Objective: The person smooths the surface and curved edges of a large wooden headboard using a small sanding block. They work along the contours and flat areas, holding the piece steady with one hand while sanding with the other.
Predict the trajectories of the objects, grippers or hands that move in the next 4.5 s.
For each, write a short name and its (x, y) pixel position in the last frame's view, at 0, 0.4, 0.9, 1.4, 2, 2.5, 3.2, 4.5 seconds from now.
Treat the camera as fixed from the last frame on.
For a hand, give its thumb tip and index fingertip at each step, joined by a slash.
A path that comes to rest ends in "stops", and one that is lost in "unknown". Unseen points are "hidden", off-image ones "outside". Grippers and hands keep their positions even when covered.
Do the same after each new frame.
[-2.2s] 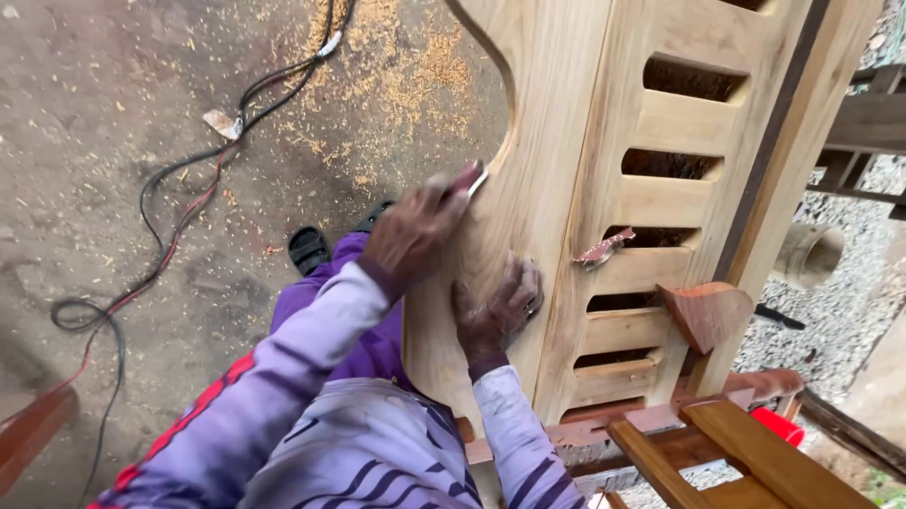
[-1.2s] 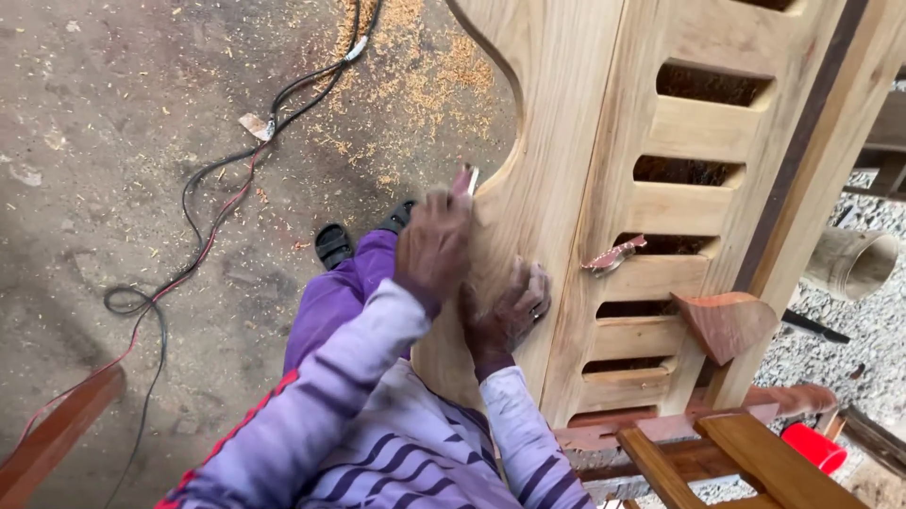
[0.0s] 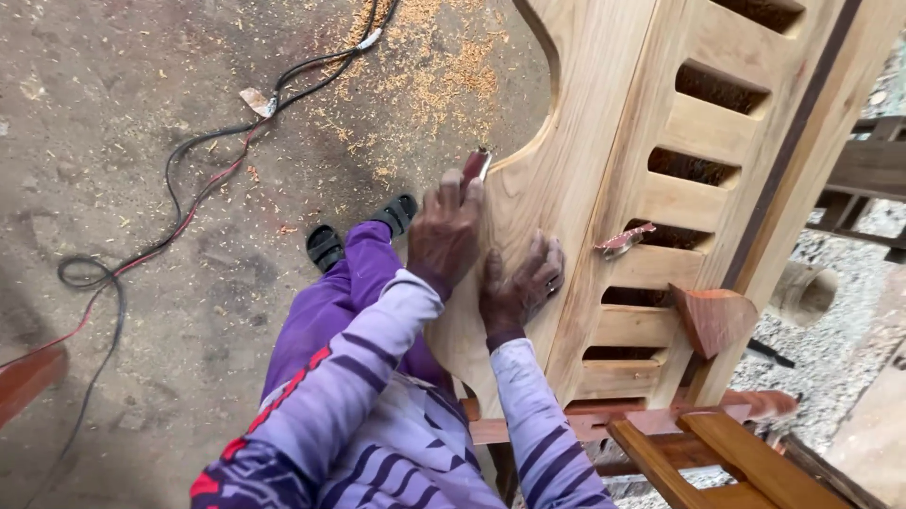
long reddish sanding block: (474, 171) (449, 208) (428, 218) (448, 186) (448, 188) (452, 185) (476, 148) (446, 192)
left hand: (461, 213)/(467, 185) (451, 248)/(449, 212) (432, 262)/(431, 233) (445, 229)/(446, 174) (449, 219)/(454, 190) (447, 216)/(463, 188) (463, 165)/(478, 161) (473, 161)/(496, 153)
right hand: (490, 253)/(542, 236) (490, 252)/(539, 236) (489, 251)/(538, 235) (498, 255)/(546, 239) (502, 241)/(553, 223) (559, 124)/(609, 119) (572, 112)/(612, 105) (575, 120)/(614, 107)

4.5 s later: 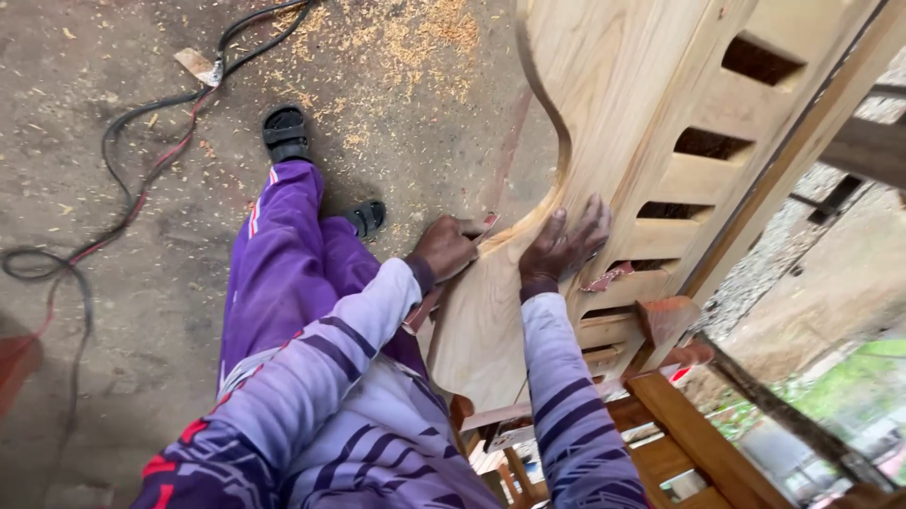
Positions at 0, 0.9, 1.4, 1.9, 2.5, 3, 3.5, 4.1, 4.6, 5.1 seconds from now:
long reddish sanding block: (447, 276) (405, 326) (409, 322) (414, 322) (419, 347) (426, 351) (439, 306) (513, 232) (568, 192) (545, 206)
left hand: (471, 250)/(489, 231) (433, 283)/(452, 270) (434, 287)/(450, 263) (428, 295)/(447, 266) (424, 318)/(431, 285) (429, 324)/(433, 287) (446, 281)/(461, 257) (490, 264)/(516, 241) (542, 221)/(565, 198) (514, 232)/(546, 209)

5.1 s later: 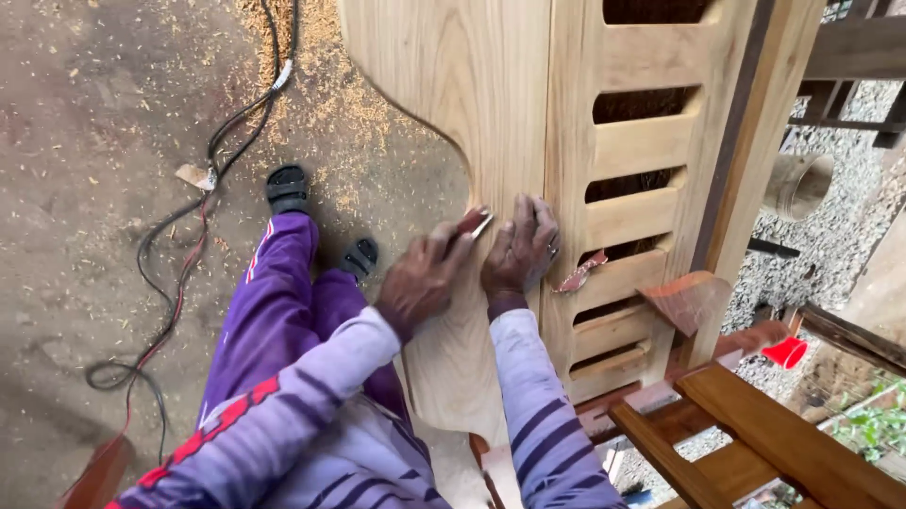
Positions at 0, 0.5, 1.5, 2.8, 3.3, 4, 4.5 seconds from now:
long reddish sanding block: (471, 225) (485, 168) (465, 133) (422, 69) (457, 137) (431, 192) (450, 264)
left hand: (451, 259)/(470, 227) (466, 198)/(484, 169) (438, 159)/(462, 129) (406, 104)/(427, 71) (445, 156)/(467, 127) (434, 190)/(405, 145) (472, 226)/(458, 216)

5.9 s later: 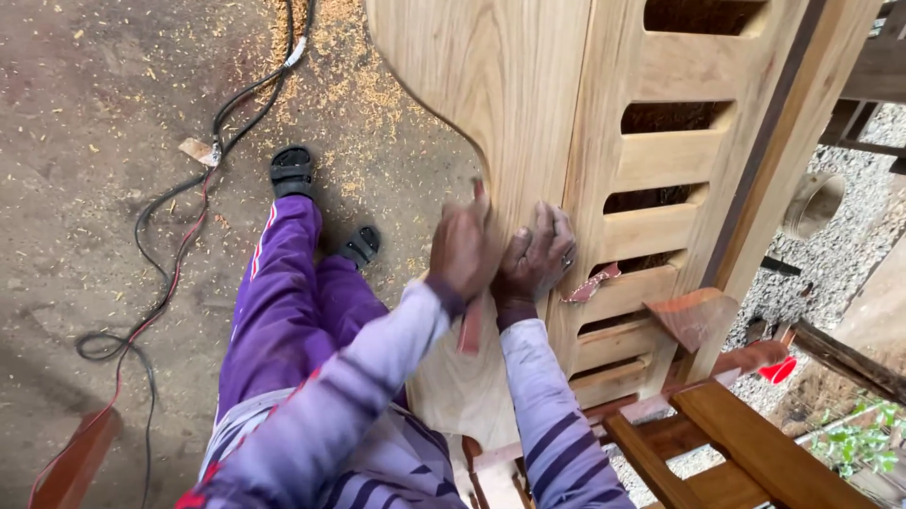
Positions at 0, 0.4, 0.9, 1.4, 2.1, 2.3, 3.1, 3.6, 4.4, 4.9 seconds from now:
long reddish sanding block: (473, 269) (472, 267) (487, 274) (489, 265) (459, 286) (469, 268) (463, 279) (460, 269) (449, 243) (445, 266)
left hand: (500, 226)/(486, 201) (501, 219)/(473, 175) (491, 210)/(488, 204) (483, 191)/(482, 193) (474, 243)/(477, 211) (487, 225)/(482, 213) (498, 250)/(460, 190) (476, 272)/(460, 207) (445, 268)/(456, 212) (460, 244)/(465, 235)

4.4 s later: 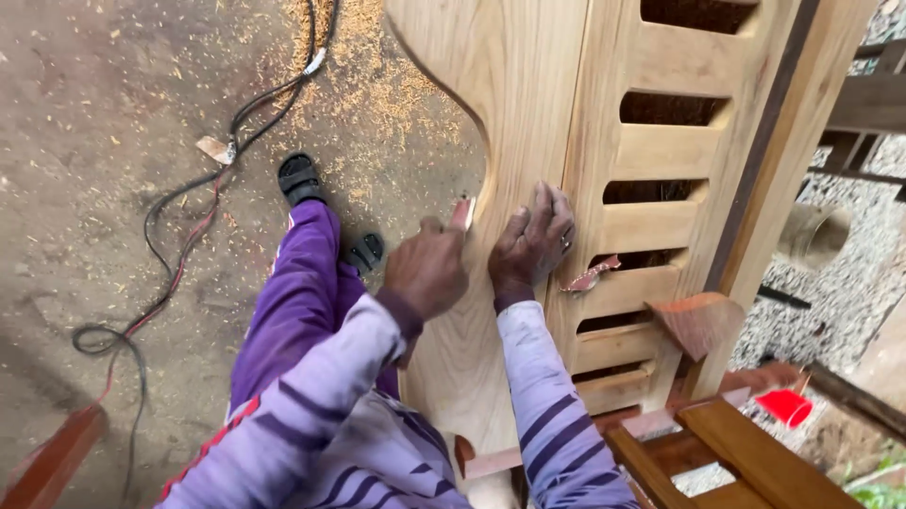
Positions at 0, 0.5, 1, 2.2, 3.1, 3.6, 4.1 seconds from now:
long reddish sanding block: (453, 229) (449, 255) (460, 254) (451, 231) (432, 215) (446, 326) (451, 242)
left hand: (448, 252)/(461, 199) (464, 232)/(470, 225) (485, 220)/(483, 213) (440, 258)/(460, 206) (427, 259)/(431, 208) (426, 301)/(426, 256) (276, 247)/(278, 234)
right hand: (522, 209)/(541, 183) (524, 216)/(542, 191) (527, 208)/(549, 184) (527, 211)/(547, 184) (513, 209)/(531, 191) (453, 284)/(432, 289) (451, 247)/(461, 214)

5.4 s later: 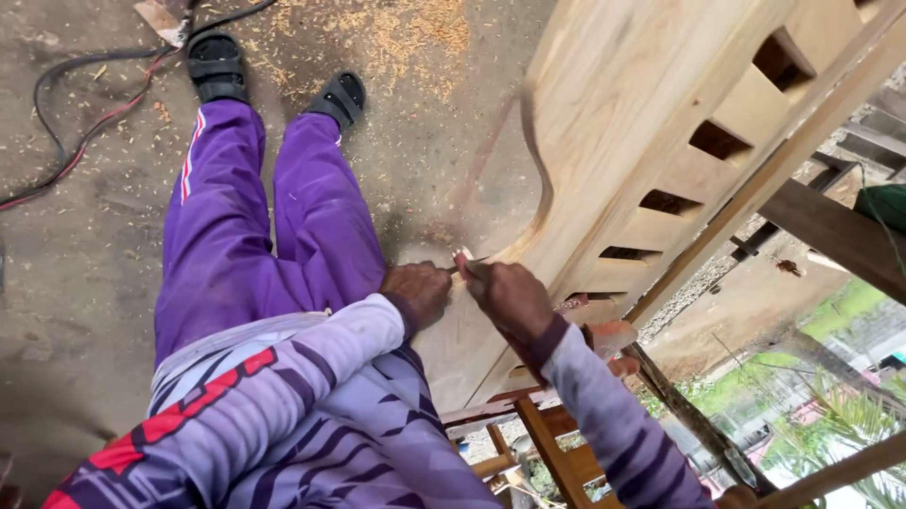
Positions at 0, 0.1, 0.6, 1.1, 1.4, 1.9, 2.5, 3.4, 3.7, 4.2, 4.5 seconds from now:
long reddish sanding block: (484, 290) (491, 280) (478, 293) (486, 287) (481, 293) (498, 297) (468, 286) (444, 287) (452, 283) (452, 290) (437, 303)
left hand: (443, 293)/(437, 285) (444, 294)/(438, 286) (445, 293)/(444, 282) (451, 300)/(438, 289) (451, 300)/(434, 290) (446, 311)/(432, 298) (445, 303)/(430, 292) (434, 322)/(423, 303) (438, 316)/(425, 301) (437, 314)/(425, 301) (435, 321)/(428, 300)
right hand: (465, 258)/(472, 272) (463, 270)/(463, 262) (460, 276)/(467, 279) (474, 258)/(482, 269) (458, 265)/(465, 274) (473, 252)/(485, 265) (462, 278)/(461, 271) (443, 300)/(443, 263) (448, 296)/(449, 261) (448, 301)/(455, 276) (443, 302)/(445, 276)

